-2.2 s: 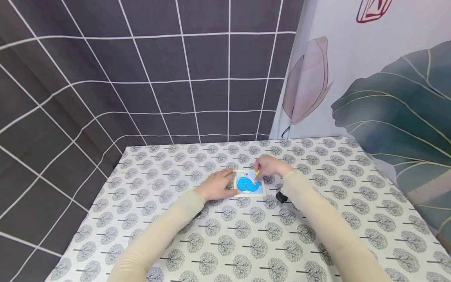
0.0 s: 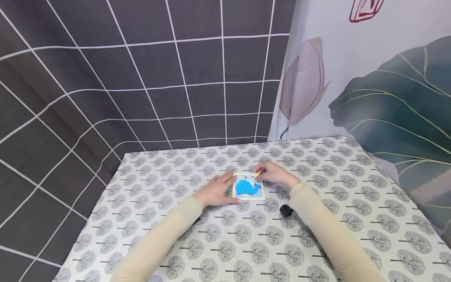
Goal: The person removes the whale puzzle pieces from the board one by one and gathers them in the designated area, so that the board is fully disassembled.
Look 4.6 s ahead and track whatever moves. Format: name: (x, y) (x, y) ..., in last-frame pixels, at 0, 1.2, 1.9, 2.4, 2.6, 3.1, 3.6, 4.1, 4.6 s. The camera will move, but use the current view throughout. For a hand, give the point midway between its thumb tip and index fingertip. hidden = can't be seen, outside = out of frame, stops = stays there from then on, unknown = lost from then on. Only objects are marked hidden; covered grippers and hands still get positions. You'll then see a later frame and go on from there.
puzzle piece with yellow sun: (256, 175) (273, 168) (308, 163) (321, 163) stops
right hand: (257, 176) (278, 165) (315, 160) (328, 159) (328, 162) (327, 162) stops

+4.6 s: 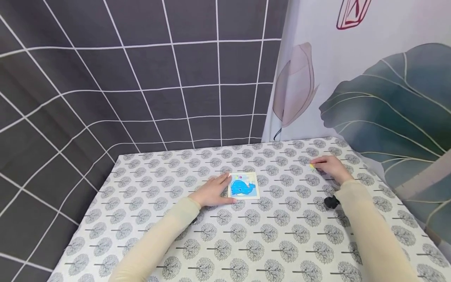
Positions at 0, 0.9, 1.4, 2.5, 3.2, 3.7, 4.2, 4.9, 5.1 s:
right hand: (316, 163) (299, 162) (275, 166) (251, 179) stops

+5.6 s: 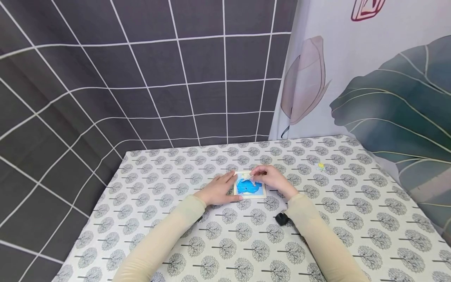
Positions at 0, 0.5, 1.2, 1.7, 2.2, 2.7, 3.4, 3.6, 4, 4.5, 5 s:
puzzle piece with purple water spout: (247, 177) (248, 177) (264, 166) (283, 164) (300, 164) (307, 166) stops
right hand: (254, 178) (255, 175) (272, 164) (291, 161) (309, 161) (318, 164) stops

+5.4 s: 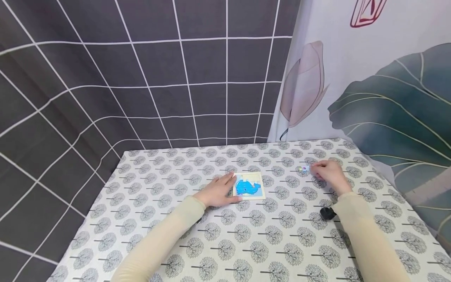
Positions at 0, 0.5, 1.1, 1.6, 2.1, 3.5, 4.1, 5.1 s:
right hand: (315, 169) (287, 167) (256, 175) (248, 180) (245, 181) stops

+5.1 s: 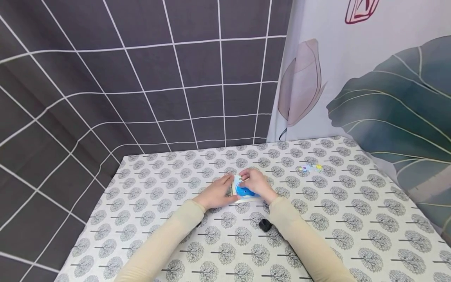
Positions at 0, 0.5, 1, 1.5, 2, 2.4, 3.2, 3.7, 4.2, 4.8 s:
light blue corner puzzle piece: (239, 179) (238, 178) (238, 178) (251, 166) (273, 159) (284, 162) (292, 168) stops
right hand: (242, 181) (242, 179) (244, 177) (257, 165) (280, 156) (291, 159) (299, 166) (299, 167) (300, 168) (296, 169)

